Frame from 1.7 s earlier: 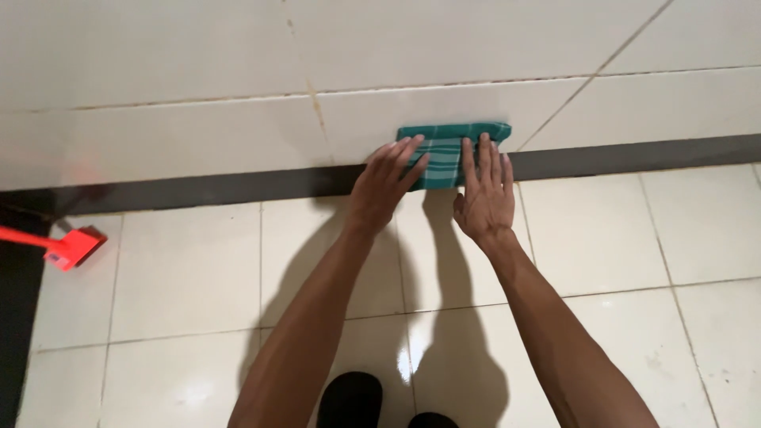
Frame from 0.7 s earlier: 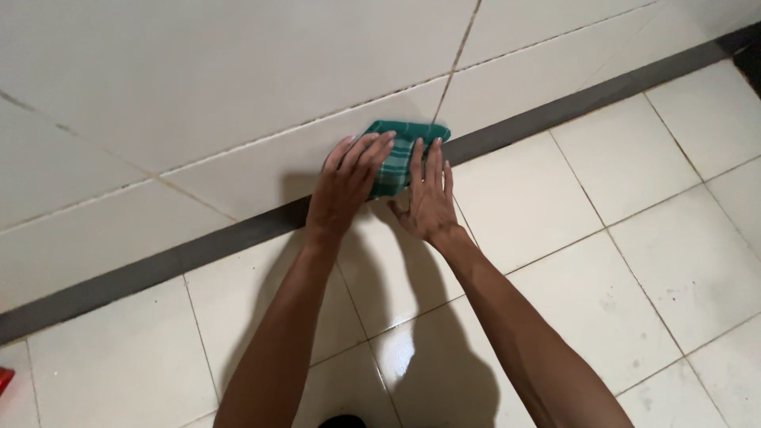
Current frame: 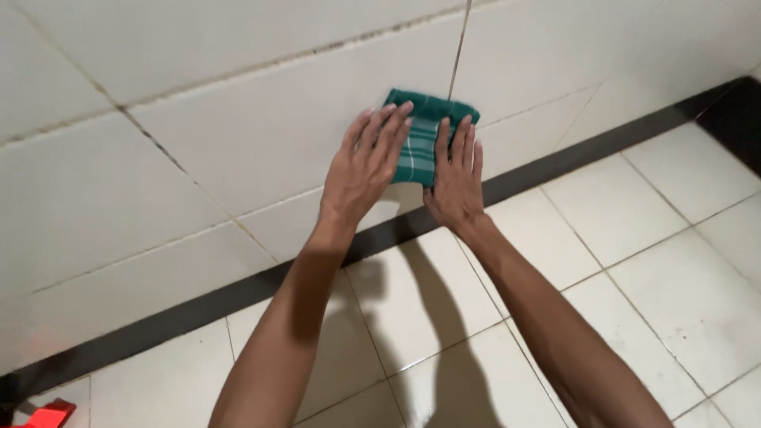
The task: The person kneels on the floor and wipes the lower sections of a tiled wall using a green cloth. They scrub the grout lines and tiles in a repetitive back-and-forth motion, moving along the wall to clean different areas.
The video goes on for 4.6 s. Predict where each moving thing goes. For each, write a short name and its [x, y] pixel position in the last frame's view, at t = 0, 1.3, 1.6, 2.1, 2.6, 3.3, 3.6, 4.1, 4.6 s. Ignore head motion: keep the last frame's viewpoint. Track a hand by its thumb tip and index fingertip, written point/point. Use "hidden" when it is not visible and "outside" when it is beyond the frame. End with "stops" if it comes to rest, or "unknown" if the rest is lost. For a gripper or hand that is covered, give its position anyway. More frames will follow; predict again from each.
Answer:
green striped cloth: [426, 138] [468, 36] outside outside outside outside outside outside outside
left hand: [387, 151]/[402, 114] [430, 69]/[446, 13] [420, 14]/outside [396, 24]/outside outside outside outside outside outside
right hand: [429, 187]/[450, 121] [477, 77]/outside [476, 36]/outside outside [380, 1]/outside outside outside outside outside

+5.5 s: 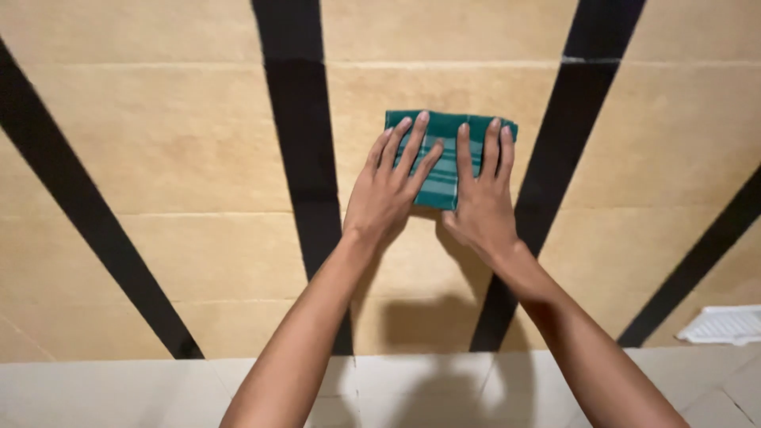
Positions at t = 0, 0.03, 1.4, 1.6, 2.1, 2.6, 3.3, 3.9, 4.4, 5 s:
green striped cloth: [447, 158] [444, 162] [463, 177] [531, 160] [554, 187] [477, 187] [374, 209] [438, 215] [587, 186] [621, 216]
left hand: [408, 182]/[437, 137] [403, 182]/[432, 139] [444, 215]/[453, 162] [498, 196]/[527, 139] [501, 209]/[553, 167] [430, 206]/[475, 168] [351, 248]/[361, 198] [414, 251]/[426, 204] [553, 226]/[586, 171] [570, 239]/[627, 197]
right hand: [448, 204]/[464, 130] [445, 204]/[460, 131] [490, 206]/[477, 140] [537, 188]/[558, 121] [539, 219]/[584, 166] [461, 227]/[501, 167] [394, 236]/[377, 178] [462, 239]/[448, 186] [599, 220]/[609, 151] [605, 254]/[650, 190]

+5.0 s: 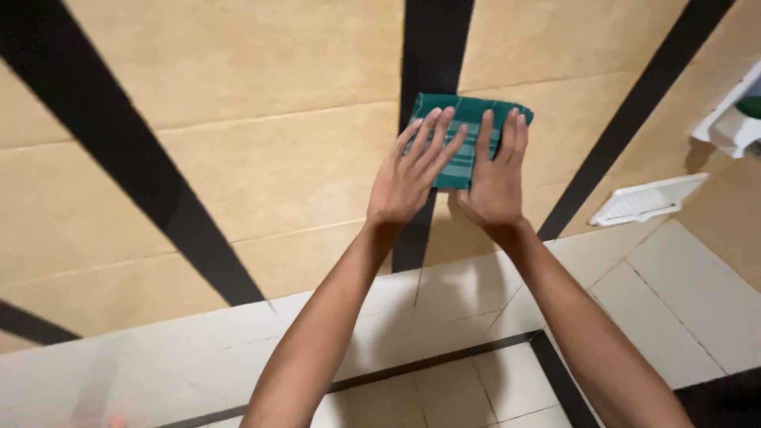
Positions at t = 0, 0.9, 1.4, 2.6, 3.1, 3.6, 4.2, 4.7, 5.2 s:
green striped cloth: [466, 140] [270, 149] [328, 161] [433, 170] [284, 159] [248, 196] [411, 163] [444, 185] [264, 187]
left hand: [424, 165]/[462, 123] [258, 183]/[252, 138] [322, 198]/[310, 161] [404, 188]/[429, 154] [238, 185]/[268, 142] [250, 237]/[237, 189] [379, 188]/[392, 149] [415, 195]/[427, 171] [228, 214]/[251, 173]
right hand: [459, 176]/[491, 113] [313, 172]/[265, 116] [360, 170]/[316, 138] [418, 202]/[456, 162] [288, 200]/[303, 135] [267, 196]/[236, 170] [429, 181]/[427, 134] [444, 215]/[462, 174] [275, 208]/[276, 163]

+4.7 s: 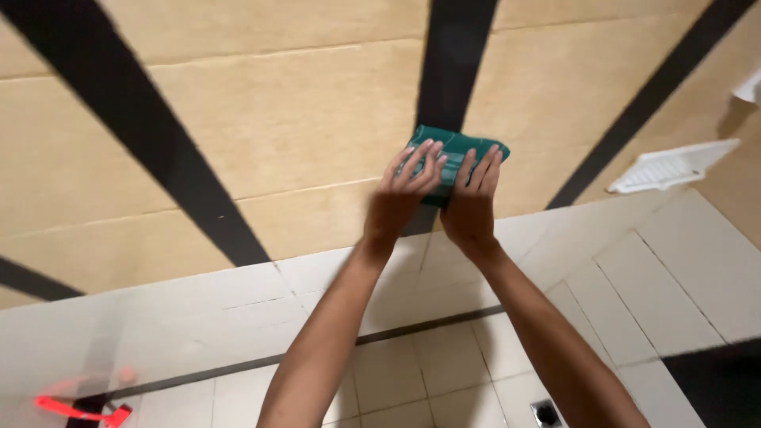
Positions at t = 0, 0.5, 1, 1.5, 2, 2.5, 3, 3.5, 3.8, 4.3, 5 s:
green striped cloth: [454, 164] [279, 174] [246, 185] [368, 178] [363, 178] [199, 178] [213, 192] [302, 159] [350, 133] [368, 121] [377, 121]
left hand: [426, 176]/[439, 152] [245, 201]/[265, 161] [238, 224]/[231, 178] [350, 203]/[348, 169] [347, 184]/[349, 169] [189, 207]/[189, 171] [226, 223]/[212, 192] [282, 181]/[280, 155] [322, 147]/[326, 113] [326, 151]/[350, 99] [338, 142]/[357, 102]
right hand: [453, 193]/[471, 152] [292, 195]/[291, 151] [270, 187]/[242, 160] [394, 186]/[378, 151] [367, 199]/[385, 166] [219, 186]/[189, 147] [228, 193]/[196, 167] [339, 165]/[315, 133] [378, 144]/[370, 106] [398, 138]/[387, 89] [408, 133]/[397, 89]

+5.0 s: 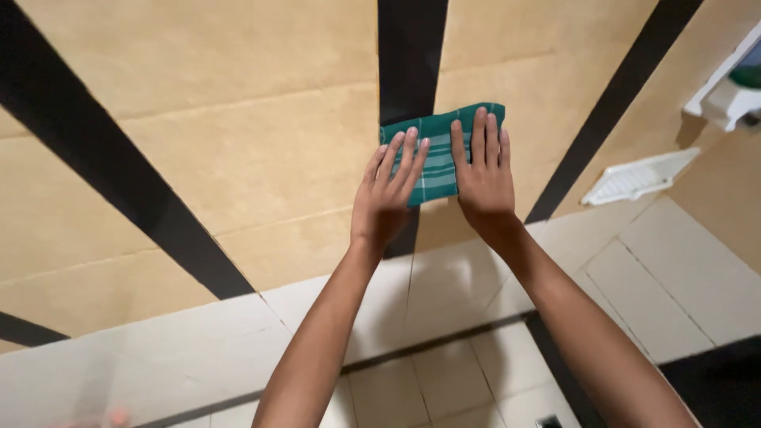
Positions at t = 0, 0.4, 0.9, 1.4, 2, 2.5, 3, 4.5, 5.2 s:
green striped cloth: [439, 156] [435, 202] [357, 224] [250, 238] [332, 226] [457, 230] [380, 262] [362, 254] [348, 273]
left hand: [397, 180]/[422, 139] [398, 218]/[419, 188] [304, 246]/[333, 211] [258, 280]/[227, 234] [354, 265]/[329, 237] [426, 256]/[439, 235] [340, 285]/[356, 259] [369, 296]/[352, 261] [313, 294]/[324, 275]
right hand: [468, 165]/[460, 121] [451, 211]/[454, 175] [380, 239]/[375, 202] [273, 239]/[239, 215] [359, 229]/[327, 207] [463, 247]/[473, 213] [390, 289]/[395, 248] [389, 263]/[362, 241] [364, 309]/[361, 261]

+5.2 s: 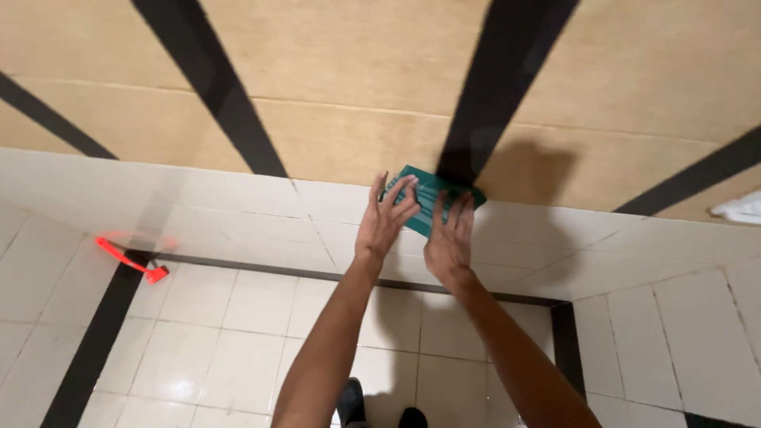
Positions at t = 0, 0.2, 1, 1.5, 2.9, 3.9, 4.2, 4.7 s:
green striped cloth: [429, 202] [409, 200] [323, 180] [423, 193] [363, 180] [306, 164] [275, 162] [329, 161]
left hand: [395, 213]/[408, 199] [372, 213]/[385, 195] [324, 206]/[311, 186] [414, 218]/[409, 199] [328, 198]/[346, 177] [312, 191]/[285, 154] [295, 191]/[254, 152] [342, 193]/[309, 152]
right hand: [437, 238]/[445, 194] [415, 239]/[422, 192] [354, 191]/[322, 167] [448, 207]/[429, 177] [362, 215]/[370, 169] [322, 192]/[305, 157] [306, 172]/[271, 154] [360, 174]/[325, 152]

